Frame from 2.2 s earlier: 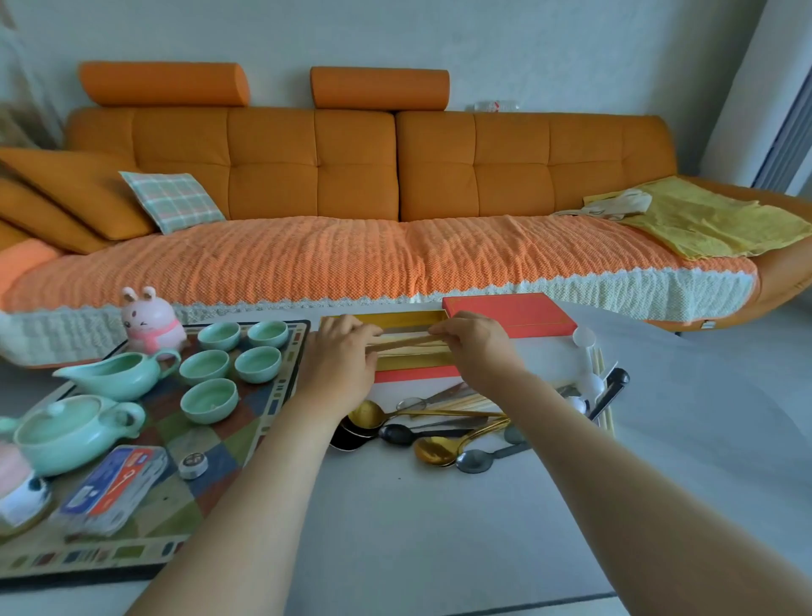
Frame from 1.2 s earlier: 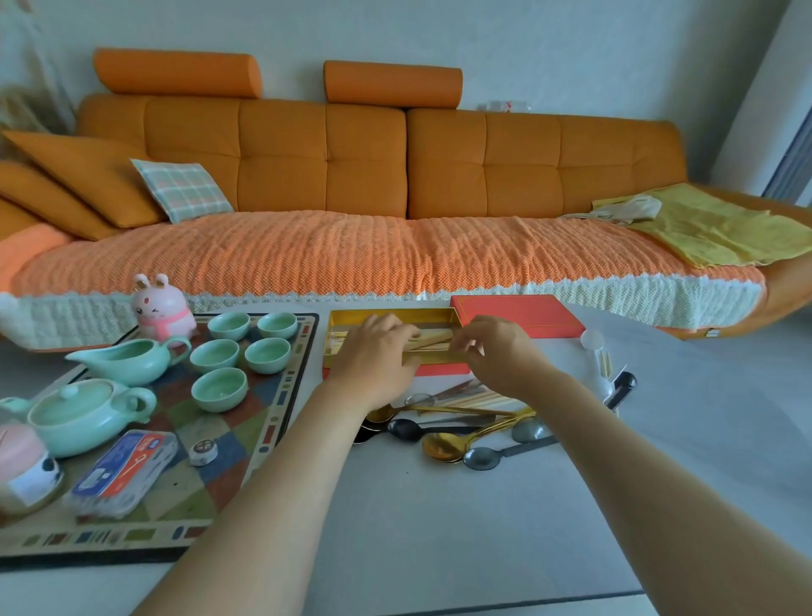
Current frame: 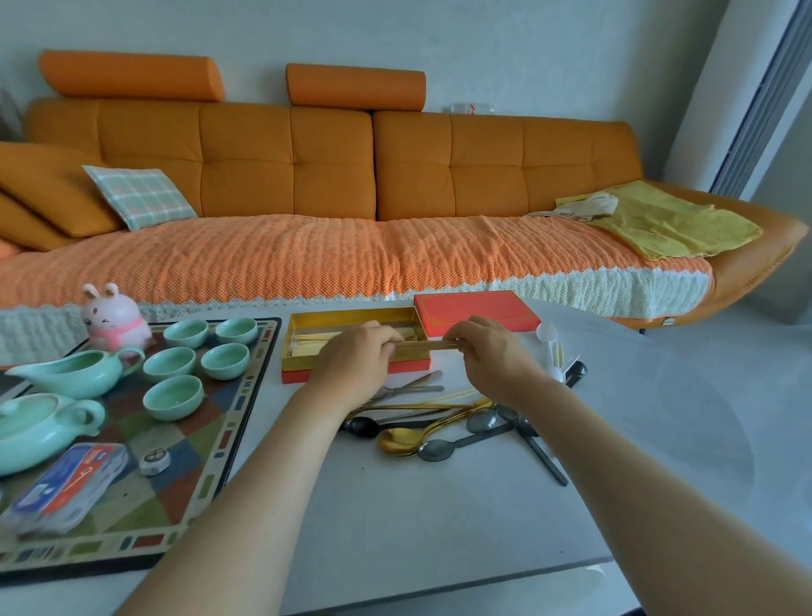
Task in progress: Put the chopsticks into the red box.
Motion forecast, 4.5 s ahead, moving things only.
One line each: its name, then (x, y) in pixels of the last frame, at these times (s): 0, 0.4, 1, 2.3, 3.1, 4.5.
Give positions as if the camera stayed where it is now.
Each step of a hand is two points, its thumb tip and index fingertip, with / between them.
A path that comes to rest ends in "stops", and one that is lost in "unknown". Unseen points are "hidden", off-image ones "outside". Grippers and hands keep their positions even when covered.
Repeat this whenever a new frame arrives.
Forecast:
brown wooden chopsticks: (422, 345) (367, 342) (349, 350) hidden hidden hidden
pale bamboo chopsticks: (438, 401) hidden hidden (448, 399) (395, 337) (413, 344)
left hand: (390, 339)/(402, 335) (336, 338)/(347, 317) (351, 362)/(346, 354) (436, 388)/(435, 387) (345, 320)/(357, 322) (407, 351)/(406, 346)
right hand: (468, 341)/(447, 341) (417, 327)/(395, 326) (378, 353)/(369, 365) (466, 391)/(458, 389) (454, 336)/(436, 339) (448, 345)/(424, 357)

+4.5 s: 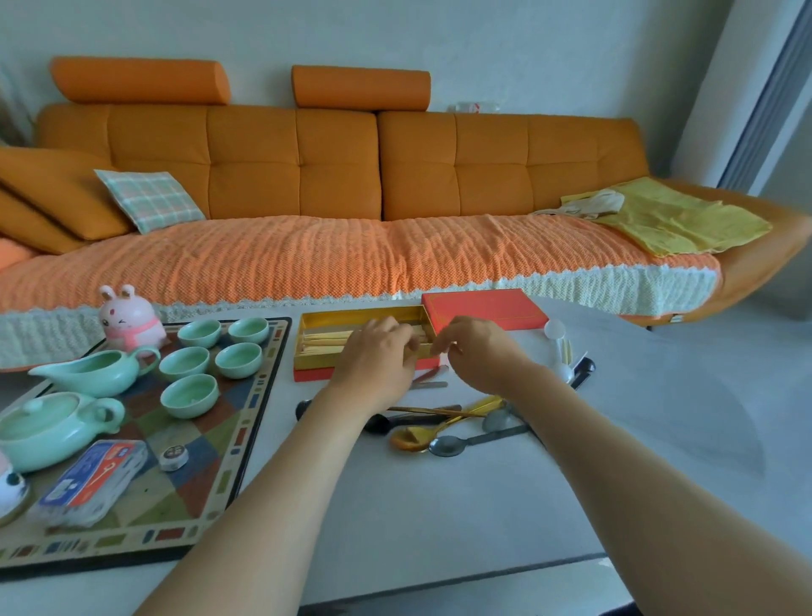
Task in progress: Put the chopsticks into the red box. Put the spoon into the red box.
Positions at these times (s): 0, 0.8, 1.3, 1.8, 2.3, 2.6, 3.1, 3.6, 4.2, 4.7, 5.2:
pale bamboo chopsticks: (565, 357) (565, 396) (565, 419) (499, 398) (401, 356) (358, 336) (358, 340) (365, 338) hidden hidden hidden
small silver spoon: (419, 386) (419, 386) (419, 386) (419, 386) (419, 386) (419, 386) (419, 386) (419, 386) (381, 381) (371, 333) (385, 347)
dark round soup spoon: (581, 372) (574, 386) (541, 454) stops
left hand: (416, 349)/(416, 344) (549, 427)/(548, 415) (560, 424)/(539, 419) (497, 386)/(488, 397) (339, 332)/(345, 354) (292, 321)/(304, 331) (345, 353)/(345, 343) (348, 341)/(355, 333) (382, 379)/(382, 373) (337, 332)/(353, 322) (371, 362)/(377, 337)
right hand: (457, 343)/(433, 355) (594, 414)/(566, 426) (542, 430)/(539, 424) (498, 403)/(497, 393) (435, 378)/(436, 370) (416, 333)/(402, 336) (403, 323)/(386, 326) (393, 340)/(377, 344) (389, 382)/(383, 383) (402, 328)/(386, 327) (413, 342)/(391, 345)

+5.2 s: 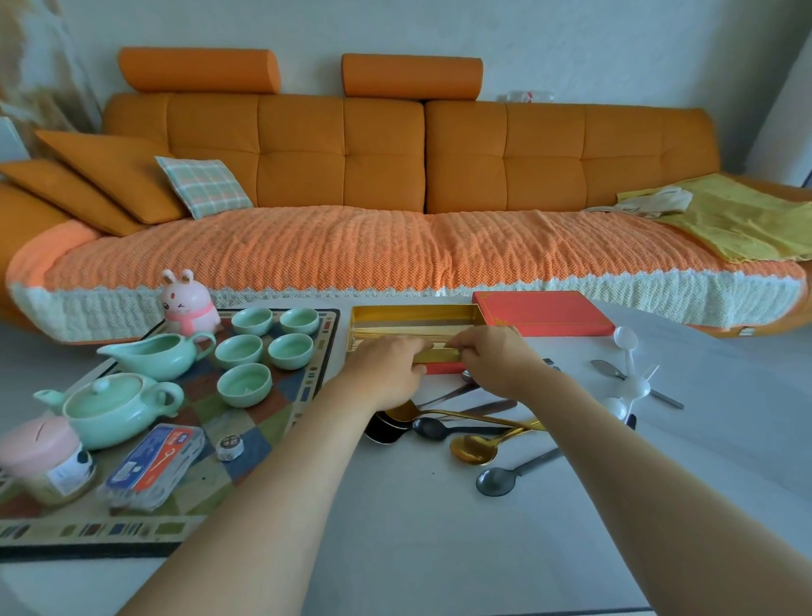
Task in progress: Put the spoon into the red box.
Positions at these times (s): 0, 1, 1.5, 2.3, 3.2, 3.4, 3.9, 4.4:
small dark steel spoon: (482, 384) (480, 386) (433, 328) (428, 346) (416, 348) (416, 348) hidden hidden
small steel teaspoon: hidden hidden hidden hidden (539, 392) (520, 393) (459, 337) (433, 345)
left hand: (425, 362)/(431, 336) (479, 398)/(482, 378) (400, 319)/(420, 308) (415, 358)/(413, 339) (523, 399)/(527, 366) (515, 387)/(523, 361) (429, 329)/(445, 327) (418, 359)/(419, 334)
right hand: (471, 344)/(445, 345) (497, 373)/(485, 374) (465, 332)/(450, 331) (458, 351)/(439, 345) (533, 394)/(531, 372) (520, 392)/(510, 371) (492, 344)/(473, 340) (471, 339)/(440, 336)

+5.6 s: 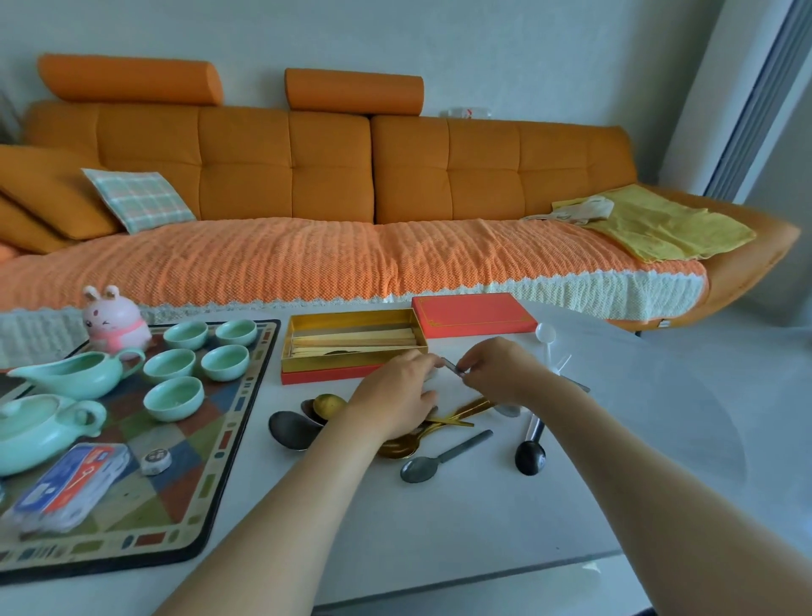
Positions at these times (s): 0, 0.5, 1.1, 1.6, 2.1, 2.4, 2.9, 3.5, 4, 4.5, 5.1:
slim steel teaspoon: (475, 385) (420, 342) (345, 341) (360, 348) (361, 349) (362, 350) (362, 350) hidden hidden hidden hidden
black spoon: (385, 426) (385, 426) (385, 426) (385, 426) (385, 426) (385, 426) (379, 420) (356, 334) (365, 348) (369, 347) (348, 354)
left hand: (438, 385)/(445, 356) (398, 350)/(412, 356) (327, 328)/(345, 334) (348, 357)/(355, 341) (368, 359)/(377, 357) (386, 433)/(381, 415) (367, 424)/(370, 422) (325, 322)/(331, 323) (348, 355)/(357, 338) (357, 358)/(365, 336) (335, 466)/(325, 415)
right hand: (468, 373)/(453, 373) (428, 332)/(427, 335) (381, 336)/(356, 332) (386, 346)/(366, 347) (408, 365)/(391, 374) (405, 408)/(401, 411) (396, 404)/(388, 409) (387, 327)/(366, 328) (393, 339)/(369, 340) (399, 346)/(375, 345) (368, 415)/(365, 404)

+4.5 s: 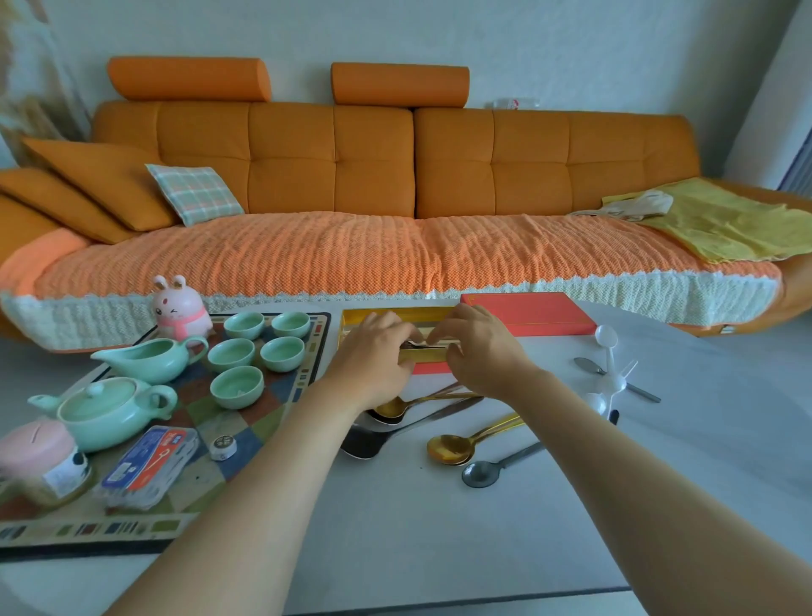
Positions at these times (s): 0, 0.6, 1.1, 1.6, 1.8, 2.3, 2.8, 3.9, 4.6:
black spoon: (428, 344) (409, 354) stops
large steel spoon: (369, 441) (369, 441) (360, 436) (357, 410) (338, 357) (380, 316) (382, 331) hidden hidden
gold spoon with thin handle: (402, 406) (402, 406) (402, 406) (402, 406) (402, 406) (402, 406) (402, 406) (402, 406) (405, 374)
red box with gold interior: (411, 337) (411, 337) (411, 337) (411, 337) (411, 337) (411, 337) (404, 355) stops
left hand: (414, 355)/(421, 332) (395, 464)/(384, 411) (350, 449)/(362, 418) (343, 383)/(355, 382) (323, 336)/(335, 333) (364, 343)/(373, 339) (378, 352)/(390, 354) (382, 353)/(387, 342) (397, 390)/(402, 365)
right hand: (456, 345)/(430, 342) (425, 414)/(421, 402) (424, 412)/(418, 412) (432, 389)/(424, 399) (433, 359)/(414, 365) (444, 324)/(427, 323) (440, 331)/(420, 333) (432, 346)/(414, 350) (427, 365)/(419, 371)

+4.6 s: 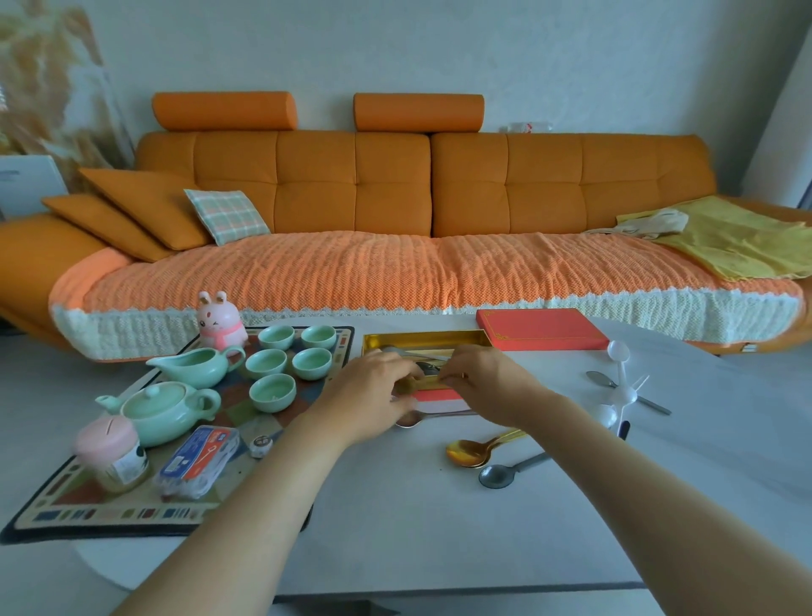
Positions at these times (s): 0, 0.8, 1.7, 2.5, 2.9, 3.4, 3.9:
gold spoon with thin handle: (428, 380) (407, 339) (404, 343) (404, 343) hidden hidden hidden
large silver spoon: (420, 417) (420, 417) (420, 417) (416, 414) (400, 351) (401, 346) (408, 353)
left hand: (419, 396)/(423, 374) (392, 350)/(390, 326) (414, 364)/(409, 343) (402, 409)/(411, 409) (377, 329)/(386, 324) (396, 351)/(396, 338) (406, 357)/(398, 336)
right hand: (446, 375)/(438, 380) (459, 341)/(430, 338) (452, 353)/(431, 350) (449, 403)/(431, 409) (461, 351)/(436, 347) (448, 340)/(427, 340) (437, 357)/(419, 363)

